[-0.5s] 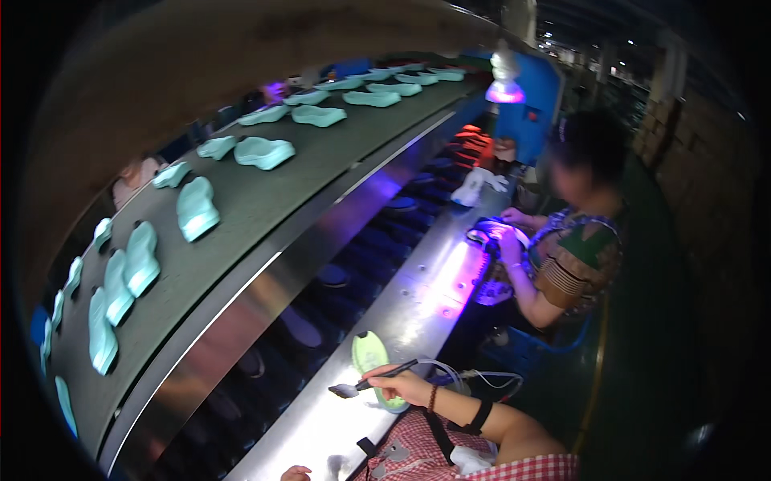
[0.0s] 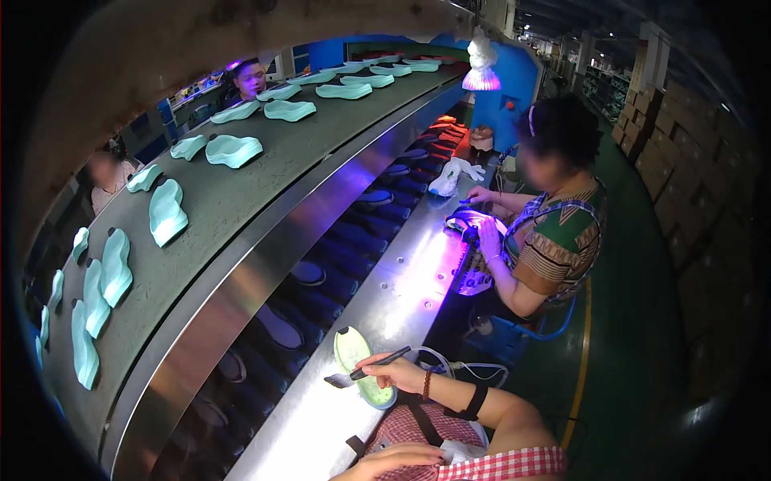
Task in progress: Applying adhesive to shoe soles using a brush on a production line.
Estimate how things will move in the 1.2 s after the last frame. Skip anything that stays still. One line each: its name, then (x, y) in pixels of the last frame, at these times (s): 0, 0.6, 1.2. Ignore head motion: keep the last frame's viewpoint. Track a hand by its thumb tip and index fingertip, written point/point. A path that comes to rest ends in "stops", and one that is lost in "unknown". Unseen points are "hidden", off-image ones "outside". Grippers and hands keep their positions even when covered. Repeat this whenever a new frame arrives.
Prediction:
left hand: outside/(420, 462) outside/(444, 466) outside/(462, 473)

